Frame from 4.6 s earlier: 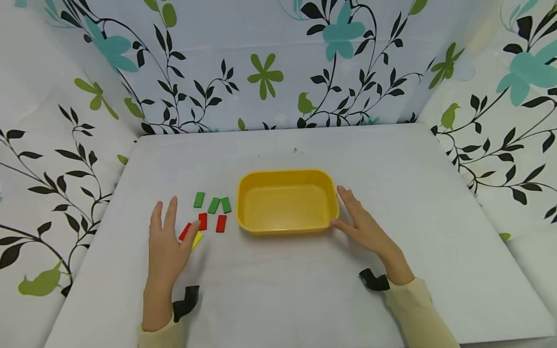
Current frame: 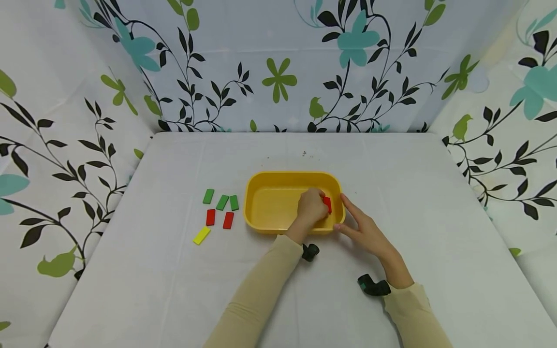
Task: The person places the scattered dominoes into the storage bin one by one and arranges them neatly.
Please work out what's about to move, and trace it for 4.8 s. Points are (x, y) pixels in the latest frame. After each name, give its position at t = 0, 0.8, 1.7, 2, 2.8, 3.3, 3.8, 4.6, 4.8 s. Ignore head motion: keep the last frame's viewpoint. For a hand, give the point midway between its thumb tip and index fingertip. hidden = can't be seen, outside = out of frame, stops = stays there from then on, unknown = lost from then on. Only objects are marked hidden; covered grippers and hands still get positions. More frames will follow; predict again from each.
yellow domino: (202, 235) (202, 235) (202, 235) (202, 235) (202, 235) (203, 234) (201, 232) (227, 194) (260, 189)
left hand: (321, 203) (320, 193) (220, 204) (197, 220) (199, 233) (198, 233) (197, 232) (224, 196) (254, 191)

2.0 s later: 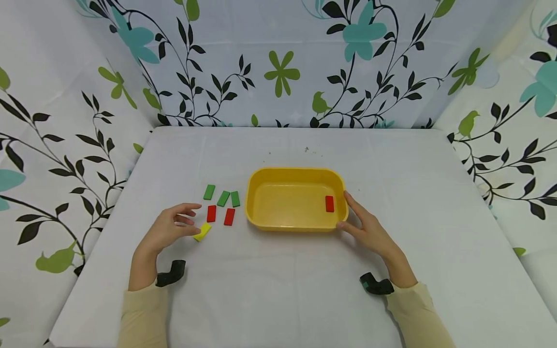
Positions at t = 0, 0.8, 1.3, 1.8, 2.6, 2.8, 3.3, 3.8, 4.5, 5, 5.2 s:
yellow domino: (203, 232) (203, 232) (203, 231) (202, 229) (229, 192) (262, 187) (311, 189) (320, 192) (321, 198) (322, 202) (322, 203)
left hand: (198, 217) (199, 230) (199, 231) (198, 230) (225, 193) (256, 188) (305, 189) (313, 193) (313, 197) stops

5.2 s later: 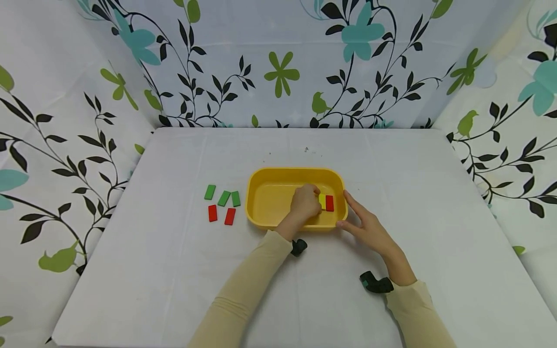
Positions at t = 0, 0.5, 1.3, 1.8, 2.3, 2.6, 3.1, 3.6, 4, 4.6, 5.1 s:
red domino: (212, 213) (212, 213) (212, 213) (212, 213) (212, 213) (212, 213) (212, 213) (209, 212) (206, 206) (246, 183) (299, 181)
left hand: (315, 199) (316, 200) (263, 171) (212, 192) (207, 208) (208, 211) (208, 213) (206, 212) (203, 205) (244, 183) (296, 181)

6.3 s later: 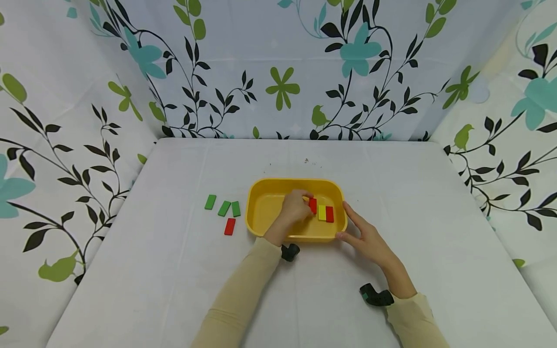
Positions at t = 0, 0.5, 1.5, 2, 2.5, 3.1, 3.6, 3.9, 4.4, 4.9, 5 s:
green domino: (210, 202) (210, 202) (210, 202) (210, 202) (210, 202) (210, 202) (211, 203) (208, 200) (229, 184) (277, 190) (282, 191)
left hand: (309, 206) (308, 210) (309, 209) (277, 190) (201, 195) (206, 202) (208, 203) (206, 201) (226, 184) (274, 190) (279, 191)

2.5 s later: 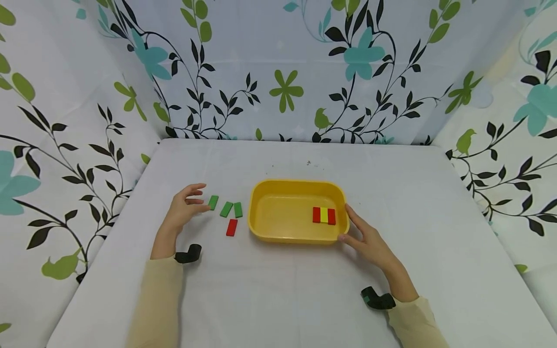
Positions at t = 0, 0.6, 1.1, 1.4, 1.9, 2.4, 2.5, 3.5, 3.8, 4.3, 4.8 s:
green domino: (212, 202) (212, 202) (214, 203) (211, 200) (232, 184) (280, 191) (285, 192) (309, 208) (310, 211) stops
left hand: (204, 196) (209, 202) (210, 204) (209, 202) (230, 185) (277, 191) (281, 193) (304, 208) stops

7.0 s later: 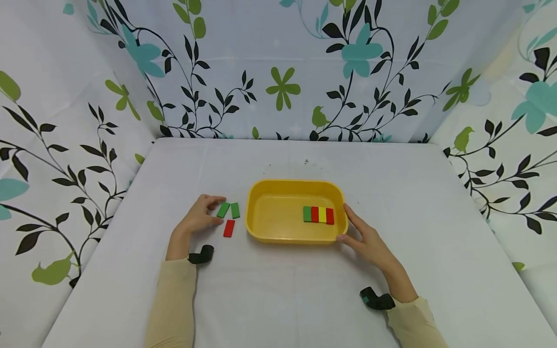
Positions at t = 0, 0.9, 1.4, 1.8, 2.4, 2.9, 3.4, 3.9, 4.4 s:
green domino: (223, 210) (216, 202) (229, 185) (265, 188) (294, 198) (302, 203) (299, 208) (299, 212) (300, 213)
left hand: (220, 210) (212, 204) (225, 186) (260, 188) (290, 199) (297, 204) (292, 207) stops

